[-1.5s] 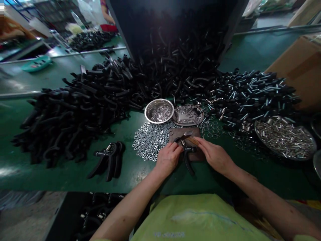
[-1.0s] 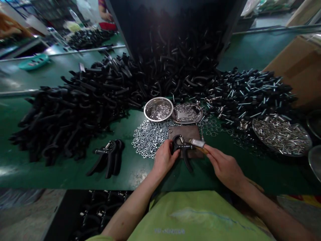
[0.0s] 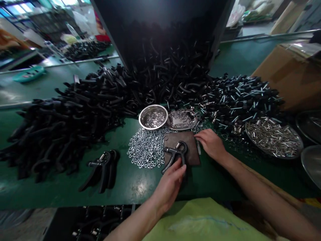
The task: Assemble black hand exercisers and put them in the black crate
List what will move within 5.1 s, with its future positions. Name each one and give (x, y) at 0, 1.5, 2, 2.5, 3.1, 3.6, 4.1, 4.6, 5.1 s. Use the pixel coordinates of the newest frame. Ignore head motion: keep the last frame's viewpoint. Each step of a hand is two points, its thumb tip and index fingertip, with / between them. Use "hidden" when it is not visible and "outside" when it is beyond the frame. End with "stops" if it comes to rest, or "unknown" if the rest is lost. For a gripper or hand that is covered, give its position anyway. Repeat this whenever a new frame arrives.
wooden-handled hammer: (266, 190) (266, 190) (266, 190) (266, 190) (266, 190) (266, 190) (266, 190) (229, 158) (215, 139)
left hand: (186, 166)/(185, 159) (177, 139)/(177, 134) (179, 153)/(180, 147) (180, 153)/(180, 143) (180, 153)/(181, 144) (180, 153)/(179, 142) (180, 153)/(180, 143) (179, 154)/(177, 149) (179, 155)/(177, 150)
right hand: (198, 138)/(194, 137) (188, 124)/(185, 122) (187, 123)/(185, 122) (186, 126)/(182, 124) (185, 125)/(187, 125) (180, 141)/(182, 142) (179, 143)/(180, 141) (233, 161)/(237, 160) (218, 145)/(217, 135)

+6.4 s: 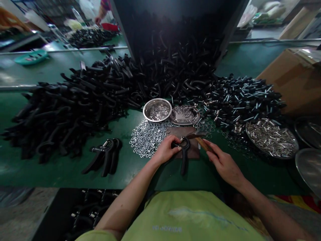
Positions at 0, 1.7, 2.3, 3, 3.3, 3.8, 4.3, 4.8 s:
wooden-handled hammer: (203, 143) (209, 152) (230, 152) (237, 154) stops
black hand exerciser: (183, 149) (171, 150) (107, 149) stops
black exerciser handle with adjuster slot: hidden hidden hidden hidden (173, 81) (156, 136) (159, 137) (162, 138)
metal spring with adjusting screw: hidden hidden hidden hidden hidden (216, 115) (218, 123) (218, 121)
left hand: (180, 149)/(180, 144) (166, 153)/(164, 151) (115, 135)/(112, 132) (184, 94)/(186, 96) (178, 82)/(177, 82) (155, 137)/(158, 134) (154, 137)/(160, 133) (173, 134)/(170, 131)
right hand: (208, 151)/(203, 140) (213, 161)/(208, 147) (234, 158)/(230, 150) (221, 120)/(217, 120) (219, 119)/(214, 120) (214, 116)/(215, 114) (217, 124)/(218, 122) (218, 122)/(217, 120)

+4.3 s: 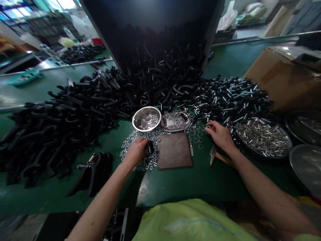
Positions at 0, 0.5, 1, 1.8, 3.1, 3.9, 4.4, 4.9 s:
black exerciser handle with adjuster slot: (149, 147) (148, 150) (161, 155) (176, 159) (173, 160) (162, 158) stops
metal spring with adjusting screw: (207, 128) (204, 127) (181, 151) (181, 153) hidden (160, 143) stops
left hand: (144, 148)/(150, 143) (159, 145)/(157, 142) (177, 154)/(175, 150) (188, 160)/(184, 160) (171, 149)/(176, 158) (160, 144)/(165, 151) unknown
right hand: (205, 129)/(207, 126) (204, 128)/(204, 126) (179, 155)/(180, 149) (180, 153)/(175, 152) (173, 150)/(172, 152) (185, 122)/(181, 118) (170, 147)/(174, 149) (170, 152)/(168, 147)

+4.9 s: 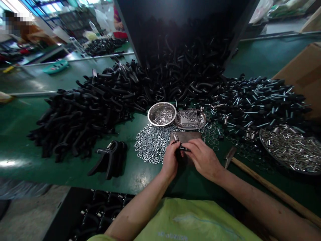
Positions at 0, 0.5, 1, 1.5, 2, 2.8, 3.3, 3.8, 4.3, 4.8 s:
black exerciser handle with adjuster slot: (179, 152) (177, 149) (185, 155) (185, 155) (185, 154) (185, 155) (186, 156) (186, 155) (179, 152) (186, 148)
metal spring with adjusting screw: (176, 138) (179, 139) (187, 144) (185, 145) (185, 148) (185, 148) (188, 145) (189, 145) (178, 136) (186, 139)
left hand: (179, 142)/(179, 144) (187, 156)/(178, 144) (190, 164)/(184, 148) (189, 164)/(185, 149) (189, 164)/(185, 150) (189, 163)/(185, 148) (189, 163)/(186, 147) (190, 162)/(186, 146) (171, 140)/(178, 143) (184, 148)/(186, 145)
right hand: (187, 149)/(184, 144) (179, 134)/(180, 137) (162, 120)/(160, 120) (182, 135)/(182, 138) (189, 144)/(187, 145) (187, 141)/(185, 141) (189, 123)/(189, 125) (189, 122)/(188, 122) (188, 143)/(188, 143) (189, 146)/(187, 143)

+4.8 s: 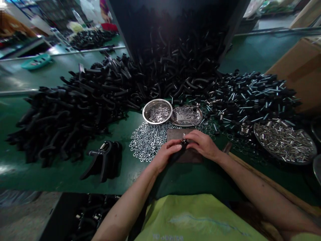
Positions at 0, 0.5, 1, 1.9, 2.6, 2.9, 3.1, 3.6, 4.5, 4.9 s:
wooden-handled hammer: (244, 165) (244, 165) (232, 155) (235, 158) (239, 165) stops
black exerciser handle with adjuster slot: (184, 145) (185, 154) (184, 153) (183, 149) (203, 155) (205, 155) (204, 155) (188, 159) (185, 161) (179, 158)
black hooked exerciser handle: hidden hidden hidden hidden (136, 103) (127, 106) (120, 108) (164, 143) (171, 149) (162, 149)
metal spring with adjusting screw: (184, 137) (191, 144) (191, 146) (188, 148) (184, 138) (184, 138) (184, 138) (184, 138) hidden hidden
left hand: (181, 146)/(183, 142) (190, 162)/(185, 146) (189, 162)/(184, 148) (190, 157)/(180, 145) (139, 104)/(135, 101) unknown
right hand: (186, 144)/(184, 140) (204, 147)/(199, 143) (234, 158)/(231, 154) (238, 165)/(237, 153) (199, 151)/(196, 147) (201, 151)/(198, 149) (200, 151)/(196, 149) (191, 149)/(187, 149) (188, 146)/(183, 153) (182, 126)/(184, 126)

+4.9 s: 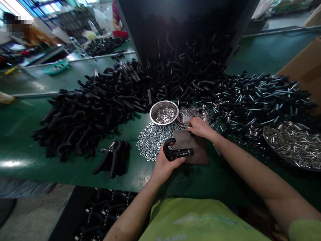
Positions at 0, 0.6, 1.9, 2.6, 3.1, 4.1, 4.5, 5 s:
wooden-handled hammer: (219, 151) (219, 151) (219, 151) (219, 151) (219, 151) (219, 151) (219, 151) (237, 155)
black exerciser handle with adjuster slot: (185, 158) (190, 162) (195, 174) (189, 161) stops
black hooked exerciser handle: (168, 149) (179, 151) (182, 157) (177, 156) (177, 156) (177, 156) (176, 158) (181, 147)
metal spring with adjusting screw: hidden (199, 151) (193, 152) (187, 146) stops
left hand: (184, 158)/(174, 144) (190, 167)/(185, 145) (195, 171)/(187, 146) (164, 119)/(164, 117) (165, 118)/(165, 116) (167, 116)/(168, 112) (182, 147)/(183, 148) (183, 153)/(184, 153)
right hand: (187, 127)/(189, 127) (198, 159)/(195, 154) (188, 155)/(191, 155) (171, 116)/(172, 116) (165, 116)/(165, 113) (188, 142)/(186, 144) (204, 145)/(201, 139) (237, 159)/(236, 156)

